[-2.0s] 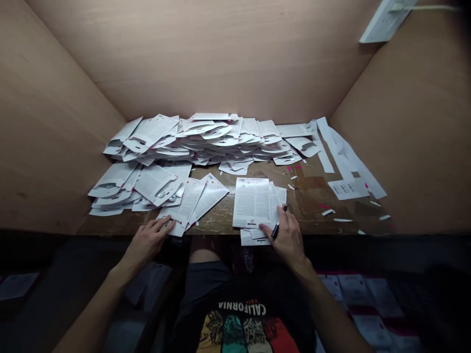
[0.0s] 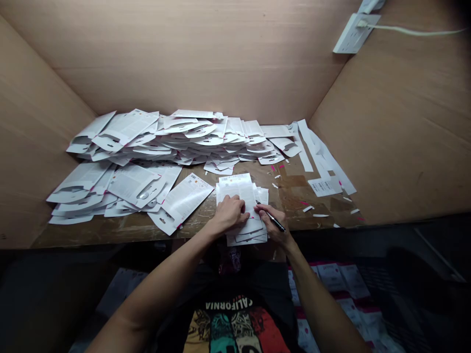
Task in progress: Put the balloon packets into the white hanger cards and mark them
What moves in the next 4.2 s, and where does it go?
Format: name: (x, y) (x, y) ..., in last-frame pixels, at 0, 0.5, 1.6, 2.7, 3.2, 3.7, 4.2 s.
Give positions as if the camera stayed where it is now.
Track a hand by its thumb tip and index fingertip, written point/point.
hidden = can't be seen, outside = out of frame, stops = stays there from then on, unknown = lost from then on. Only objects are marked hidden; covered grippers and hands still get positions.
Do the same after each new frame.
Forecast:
black pen: (273, 220) (273, 219) (272, 218) (268, 222) (264, 223) (264, 229) (262, 228)
white hanger card: (238, 202) (239, 201) (239, 198) (241, 200) (237, 204) (236, 211) (239, 212)
left hand: (249, 215)/(243, 214) (248, 215)/(243, 214) (251, 213)/(247, 211) (245, 214)/(242, 213) (189, 194)/(191, 191) (238, 250)/(236, 219) (235, 227)/(234, 218)
right hand: (261, 213)/(256, 208) (261, 212)/(256, 207) (261, 211)/(256, 207) (258, 216)/(251, 209) (256, 219)/(250, 211) (251, 236)/(250, 216) (251, 225)/(254, 213)

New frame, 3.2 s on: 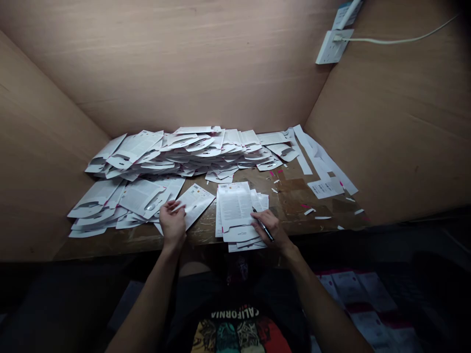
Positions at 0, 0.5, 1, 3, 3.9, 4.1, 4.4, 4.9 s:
black pen: (264, 227) (264, 234) (262, 233) (276, 219) (271, 221) (276, 213) (262, 206) hidden
stack of white hanger cards: (246, 219) (246, 219) (247, 217) (253, 219) (243, 219) (217, 214) (205, 212) hidden
left hand: (191, 203)/(193, 200) (241, 256)/(237, 225) (236, 233)/(235, 224) (246, 218)/(247, 202) (240, 223)/(236, 200) (211, 214)/(208, 203) (198, 208)/(194, 197) (262, 244)/(258, 223)
right hand: (256, 224)/(250, 216) (251, 241)/(250, 221) (252, 230)/(254, 218) (260, 207)/(254, 205) (253, 211)/(251, 207) (259, 203)/(259, 200) (252, 202)/(253, 199) unknown

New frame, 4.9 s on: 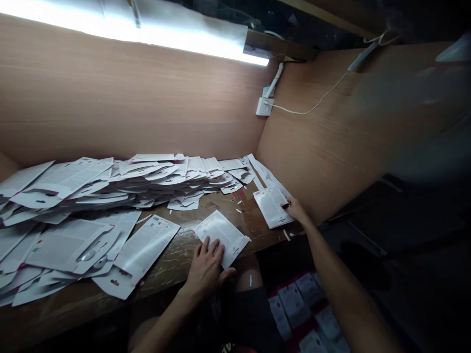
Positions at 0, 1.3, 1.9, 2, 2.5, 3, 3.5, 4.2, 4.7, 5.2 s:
black pen: hidden (217, 261) (211, 265) (220, 255) (212, 265) (196, 273) (203, 275) (243, 245) (197, 270) (194, 276)
white hanger card: (140, 254) (181, 261) (181, 260) (183, 261) (182, 260) (181, 266) (179, 259) (217, 236) stops
white hanger card: (74, 245) (74, 245) (74, 245) (74, 245) (74, 245) (74, 245) (74, 245) (106, 263) (160, 272) (156, 271)
left hand: (232, 270)/(226, 248) (192, 281)/(191, 254) (194, 280)/(193, 254) (194, 280)/(194, 255) (195, 276)/(198, 276) (186, 315)/(187, 286) (182, 295)/(189, 277) (145, 293)/(127, 270) (174, 310)/(172, 284) (176, 308)/(171, 284)

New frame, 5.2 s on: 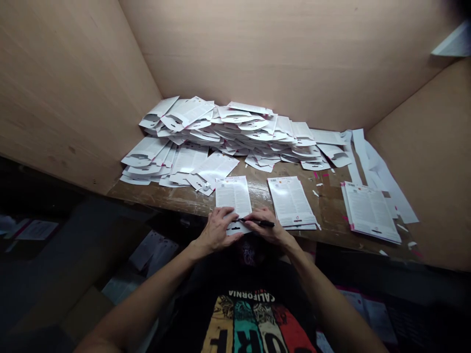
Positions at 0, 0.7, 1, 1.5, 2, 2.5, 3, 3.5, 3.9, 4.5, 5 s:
black pen: (260, 223) (262, 222) (258, 222) (257, 222) (256, 225) (257, 233) (254, 218) (311, 211) (260, 220) (259, 217) (246, 216)
white hanger card: (233, 203) (236, 203) (234, 203) (235, 202) (231, 215) (237, 205) (234, 200) (288, 201) stops
white hanger card: (213, 172) (213, 172) (213, 172) (213, 172) (213, 172) (213, 172) (213, 172) (215, 175) (229, 202) stops
left hand: (240, 236)/(239, 218) (242, 216)/(239, 216) (239, 242)/(237, 242) (239, 216)/(240, 219) (239, 261)/(236, 227) (232, 240)/(231, 224) (229, 223)/(239, 215) (213, 180)/(213, 172) (230, 219)/(231, 206) (230, 219)/(233, 207) (231, 218)/(233, 212)
right hand: (247, 222)/(245, 222) (250, 216)/(245, 211) (249, 217)/(243, 213) (249, 218)/(241, 212) (247, 222)/(240, 215) (245, 238)/(241, 224) (248, 212)/(248, 208) (305, 202)/(306, 198) (248, 216)/(244, 215) (245, 216)/(241, 217) (240, 213)/(239, 214)

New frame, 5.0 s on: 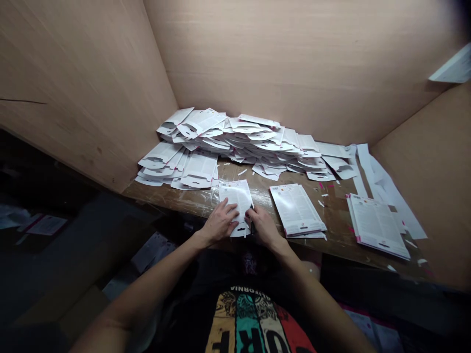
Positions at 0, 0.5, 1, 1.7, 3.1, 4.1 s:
black pen: (252, 221) (257, 227) (254, 224) (320, 218) (262, 220) (255, 234)
white hanger card: (235, 207) (236, 206) (236, 203) (294, 203) (295, 207) (295, 207)
white hanger card: (199, 169) (199, 169) (199, 169) (201, 170) (233, 209) (231, 209)
left hand: (238, 222)/(240, 216) (240, 244)/(240, 214) (238, 222)/(239, 214) (210, 181)/(205, 171) (233, 225)/(236, 213) (234, 242)/(234, 215)
right hand: (247, 217)/(246, 218) (249, 222)/(247, 222) (246, 220)/(247, 217) (310, 211)/(314, 209) (248, 219)/(248, 225) (242, 248)/(241, 234)

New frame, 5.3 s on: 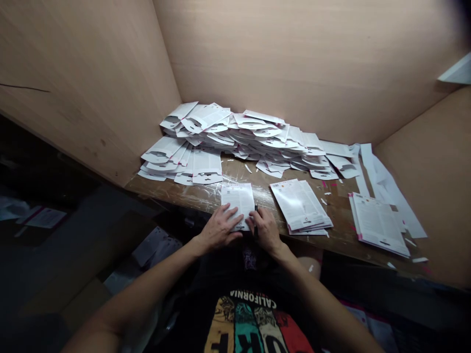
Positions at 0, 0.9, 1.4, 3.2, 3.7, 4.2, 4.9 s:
black pen: (256, 225) (332, 220) hidden (371, 229) (334, 219) (297, 209) (294, 209)
white hanger card: (238, 205) (290, 190) (293, 195) hidden hidden hidden hidden
stack of white hanger cards: hidden (343, 199) (323, 204) (438, 223) (394, 214) stops
white hanger card: (207, 165) (207, 165) (207, 165) (207, 165) (234, 181) (262, 197) (262, 197)
left hand: (238, 230)/(243, 217) (282, 217)/(290, 205) (293, 231)/(295, 211) (292, 196)/(293, 193) (230, 199)/(231, 186) (258, 219)/(261, 205) (257, 218)/(259, 206)
right hand: (248, 218)/(249, 218) (306, 206)/(310, 208) (304, 189)/(309, 192) (362, 215)/(370, 211) unknown

